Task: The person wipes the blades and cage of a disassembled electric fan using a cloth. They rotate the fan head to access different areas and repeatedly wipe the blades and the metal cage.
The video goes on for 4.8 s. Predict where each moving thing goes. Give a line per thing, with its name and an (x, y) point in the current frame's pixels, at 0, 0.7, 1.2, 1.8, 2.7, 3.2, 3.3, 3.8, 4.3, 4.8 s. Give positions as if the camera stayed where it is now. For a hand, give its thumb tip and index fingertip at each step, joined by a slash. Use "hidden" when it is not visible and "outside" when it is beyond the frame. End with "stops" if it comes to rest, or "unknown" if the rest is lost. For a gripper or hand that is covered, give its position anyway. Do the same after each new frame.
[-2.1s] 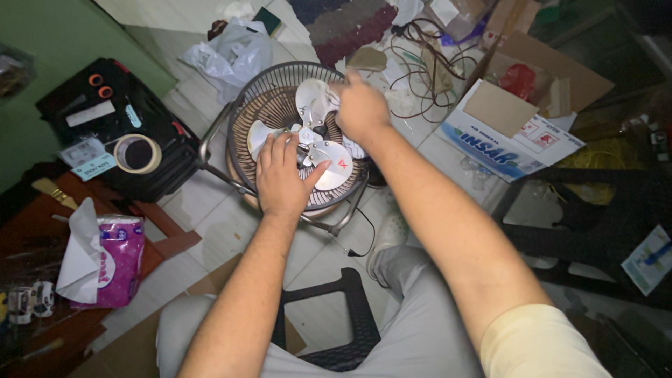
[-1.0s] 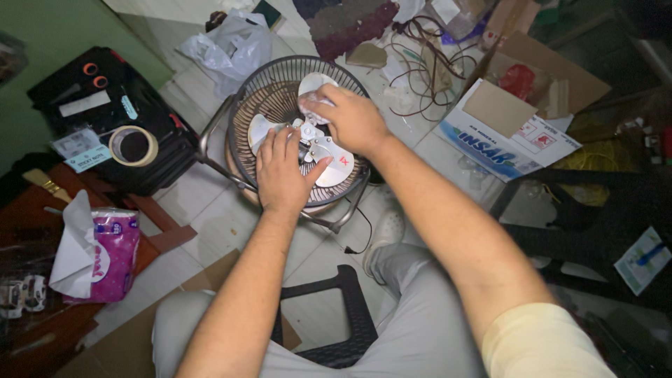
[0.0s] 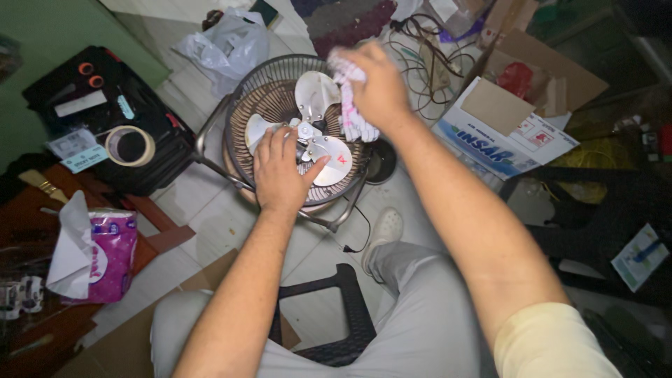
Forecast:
white and pink checked cloth: (354, 102) (355, 137) (332, 150) (348, 140) (351, 134) (363, 116) (357, 123) (359, 146) (354, 158) (396, 148)
left hand: (327, 161)/(295, 132) (283, 129)/(264, 111) (281, 157)/(252, 107) (302, 179)/(297, 154) (316, 192)/(305, 163) (318, 192)/(307, 163) (318, 192)/(307, 163) (317, 192)/(306, 164) (317, 192)/(306, 164) (316, 186)/(307, 167)
right hand: (354, 79)/(339, 55) (351, 127)/(341, 105) (342, 160)/(314, 142) (349, 135)/(330, 109) (350, 123)/(331, 102) (368, 93)/(363, 70) (357, 105)/(345, 81) (353, 123)/(350, 112) (353, 132)/(350, 118) (401, 121)/(400, 102)

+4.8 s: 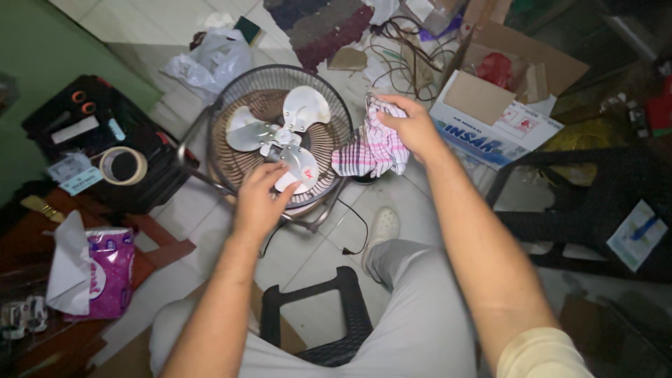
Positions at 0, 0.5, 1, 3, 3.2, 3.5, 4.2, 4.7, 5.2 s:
metal electric fan with wire cage: (279, 139) (282, 118) (283, 94) hidden (201, 213) (210, 199) (281, 106) (287, 104) (275, 110)
white and pink checked cloth: (376, 144) (399, 136) (393, 142) (374, 185) (375, 182) (375, 180) (379, 171) (383, 149) (377, 119)
left hand: (297, 185)/(287, 167) (273, 132)/(266, 115) (282, 117)/(272, 102) unknown
right hand: (378, 117)/(376, 99) (398, 115)/(395, 101) (389, 124)/(389, 115) (372, 172)/(367, 163) (368, 171)/(365, 160) (364, 159)/(371, 165) (371, 148)/(372, 148) (378, 120)/(380, 115) (370, 86)/(380, 79)

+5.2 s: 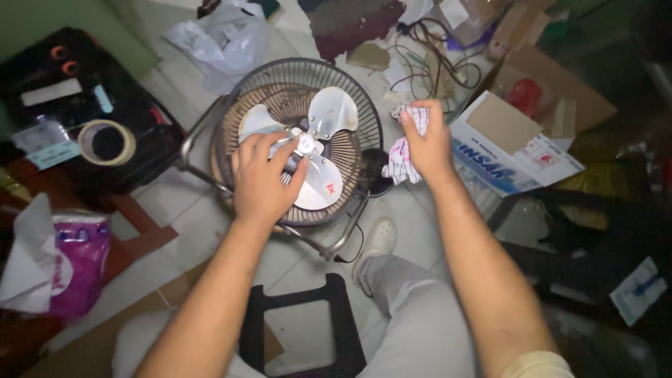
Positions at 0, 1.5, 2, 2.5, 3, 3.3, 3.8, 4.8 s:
white and pink checked cloth: (405, 150) (354, 118) (361, 135) (345, 165) (368, 162) (357, 169) (345, 120) (369, 133)
left hand: (306, 164)/(297, 143) (322, 167)/(308, 141) (321, 165)/(308, 143) (310, 158)/(310, 143) stops
right hand: (403, 116)/(414, 107) (341, 110)/(342, 95) (351, 120)/(348, 102) (342, 175)/(330, 160) (366, 168)/(360, 151) (356, 178)/(348, 161) (336, 113)/(333, 98) (359, 108)/(360, 98)

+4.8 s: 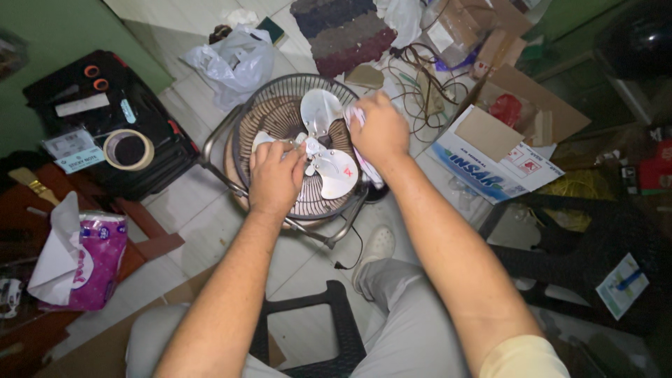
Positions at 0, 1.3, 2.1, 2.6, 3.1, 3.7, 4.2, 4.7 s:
white and pink checked cloth: (361, 142) (327, 169) (341, 149) (332, 156) (366, 172) (355, 176) (353, 179) (361, 175)
left hand: (304, 161)/(304, 149) (288, 178)/(283, 170) (289, 186)/(287, 158) (290, 190)/(290, 164) (294, 190)/(292, 164) (291, 192)/(292, 164) stops
right hand: (353, 119)/(354, 110) (315, 162)/(314, 147) (340, 152)/(332, 136) (333, 164)/(327, 150) (356, 148)/(359, 133) (348, 160)/(349, 150) (341, 163)/(340, 151) (355, 150)/(356, 142)

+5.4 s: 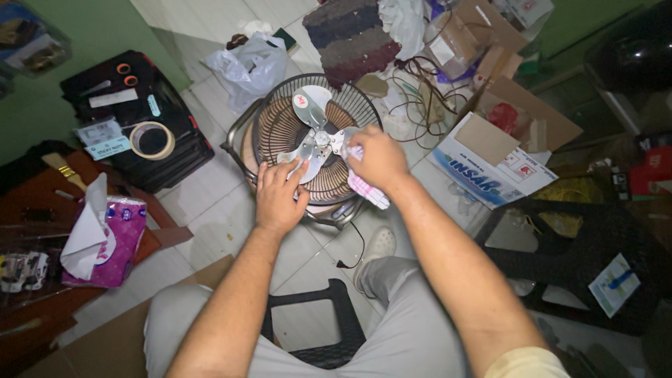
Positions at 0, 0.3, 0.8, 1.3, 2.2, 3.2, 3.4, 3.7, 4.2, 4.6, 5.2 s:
metal electric fan with wire cage: (316, 141) (317, 141) (321, 141) (325, 145) (323, 138) (320, 117) (321, 124) (325, 130) (336, 138) (334, 142) (327, 156)
white and pink checked cloth: (363, 178) (371, 181) (384, 187) (383, 191) (393, 188) (404, 169) (403, 177) (406, 183) (410, 187) (411, 192) (398, 205)
left hand: (302, 190)/(307, 164) (302, 191)/(307, 164) (305, 188)/(307, 161) (279, 137)/(275, 117) (239, 122)/(237, 108) (246, 152)/(233, 135) (247, 159)/(235, 143) (250, 161)/(239, 144) (284, 167)/(277, 134) (282, 164)/(268, 135) (238, 158)/(236, 147)
right hand: (354, 159)/(355, 150) (367, 159)/(369, 148) (385, 164)/(394, 155) (375, 165)/(386, 155) (389, 160)/(395, 145) (401, 147)/(408, 128) (400, 158)/(407, 140) (401, 162)/(405, 144) (405, 164)/(407, 144) (403, 167)/(409, 143) (398, 181)/(401, 166)

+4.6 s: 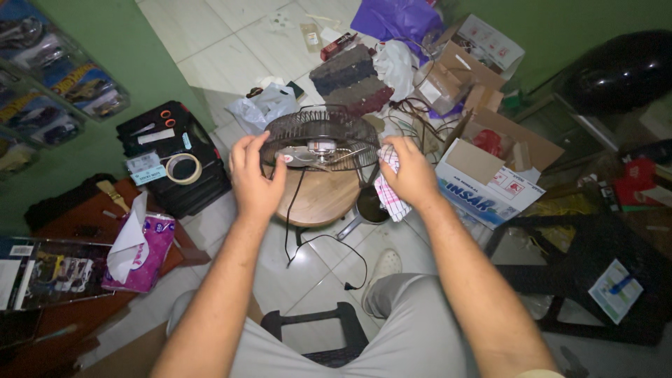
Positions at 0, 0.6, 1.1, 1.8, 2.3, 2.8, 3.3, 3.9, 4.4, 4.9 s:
metal electric fan with wire cage: (319, 139) (318, 155) (323, 178) (317, 171) (315, 175) (314, 180) (314, 179) (307, 168) (321, 165) (325, 166)
white and pink checked cloth: (391, 185) (382, 197) (382, 215) (373, 200) (375, 205) (369, 225) (355, 236) (353, 228) (349, 224) (357, 223)
left hand: (281, 159)/(269, 135) (249, 162)/(248, 155) (255, 183)/(267, 184) (266, 206)/(270, 201) (270, 215)/(282, 211) (269, 220)/(281, 216) (274, 219)/(284, 212) (275, 213)/(285, 206) (292, 203)/(296, 196) (294, 204)/(300, 199)
right hand: (382, 164)/(385, 143) (381, 177)/(382, 164) (386, 206)/(385, 195) (384, 190)/(382, 182) (383, 196)/(380, 188) (373, 201)/(388, 193) (361, 211)/(369, 203) (356, 204)/(364, 198) (357, 217)/(363, 200) (362, 217)/(372, 206)

